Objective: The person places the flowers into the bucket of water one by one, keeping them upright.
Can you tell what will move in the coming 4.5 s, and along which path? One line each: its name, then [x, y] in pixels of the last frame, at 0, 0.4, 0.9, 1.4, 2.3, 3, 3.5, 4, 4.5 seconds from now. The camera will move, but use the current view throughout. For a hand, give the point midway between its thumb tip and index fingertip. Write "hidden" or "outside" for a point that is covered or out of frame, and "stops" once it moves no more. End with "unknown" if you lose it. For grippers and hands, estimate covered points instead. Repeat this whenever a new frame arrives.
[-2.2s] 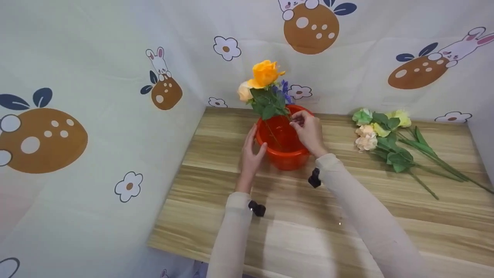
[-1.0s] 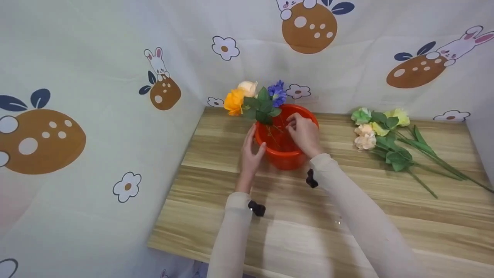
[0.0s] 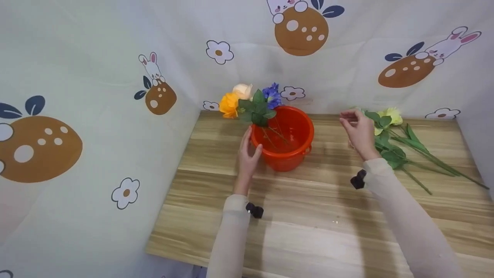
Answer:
cream open rose: [360, 141] [360, 141] [360, 141] [360, 143] [357, 141] [357, 133] [357, 126] [353, 119] [347, 113]
right hand: [338, 118] [373, 131] [400, 156] [401, 163] [403, 162] [404, 156] [402, 151] [398, 145] [390, 139]

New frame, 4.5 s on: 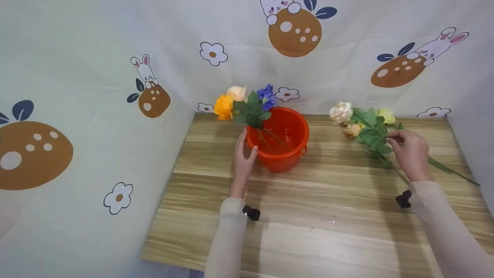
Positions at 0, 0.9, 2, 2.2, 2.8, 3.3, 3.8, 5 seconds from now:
cream open rose: [341, 113] [327, 93] [287, 64] [277, 67] [262, 83] [266, 88] [267, 89] [266, 93]
right hand: [384, 139] [363, 125] [302, 109] [292, 111] [278, 127] [279, 134] [279, 134] [327, 128]

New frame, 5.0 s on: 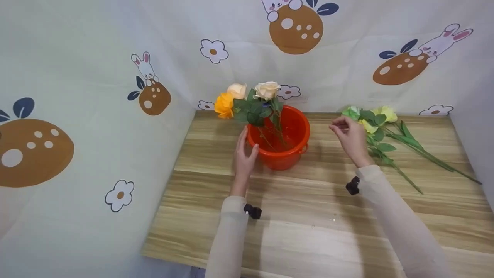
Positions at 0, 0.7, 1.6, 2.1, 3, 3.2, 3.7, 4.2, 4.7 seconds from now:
peach rose: [354, 128] [354, 128] [354, 128] [354, 128] [349, 113] [346, 109] [335, 98] [313, 89] [284, 80]
right hand: [329, 126] [393, 147] [390, 168] [391, 168] [390, 158] [388, 154] [377, 146] [355, 136] [327, 126]

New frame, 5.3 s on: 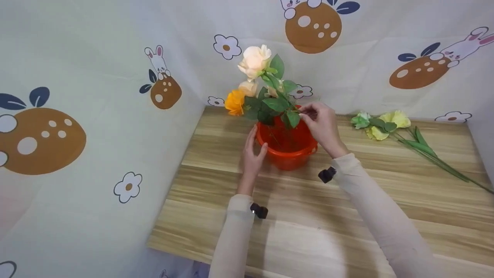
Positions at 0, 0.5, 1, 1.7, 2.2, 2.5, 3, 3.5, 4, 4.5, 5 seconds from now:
peach rose: [255, 62] [252, 74] [264, 80] [266, 88] [261, 87] stops
left hand: [259, 138] [258, 137] [259, 138] [258, 138] [258, 138] [258, 140] [268, 143] stops
right hand: [297, 115] [284, 126] [284, 137] [285, 142] [284, 139] [282, 137] [316, 124] [382, 134] [403, 148] [396, 156] [392, 152]

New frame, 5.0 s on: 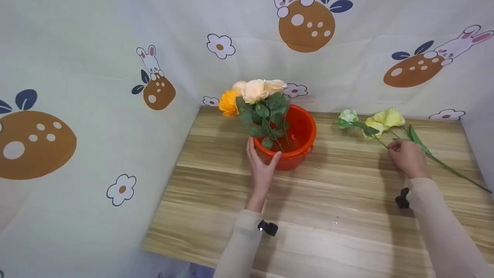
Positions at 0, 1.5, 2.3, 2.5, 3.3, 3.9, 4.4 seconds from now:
green rose: [348, 119] [316, 52] [272, 22] [266, 44] [259, 73] stops
right hand: [387, 151] [346, 104] [289, 90] [283, 104] [295, 121] [355, 121] [400, 142]

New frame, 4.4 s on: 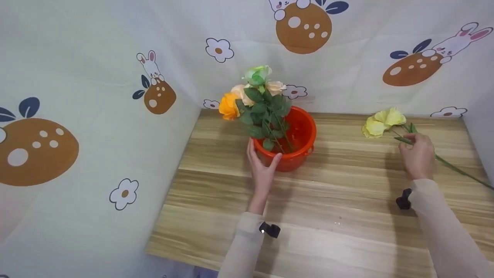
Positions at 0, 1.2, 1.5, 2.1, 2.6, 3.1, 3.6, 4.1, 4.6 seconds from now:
yellow iris: [384, 122] [370, 121] [367, 109] [339, 91] [293, 75] [251, 81] [254, 93] [245, 129] [245, 129]
right hand: [401, 141] [410, 153] [405, 147] [380, 129] [332, 116] [285, 121] [282, 136] [299, 130] [362, 129]

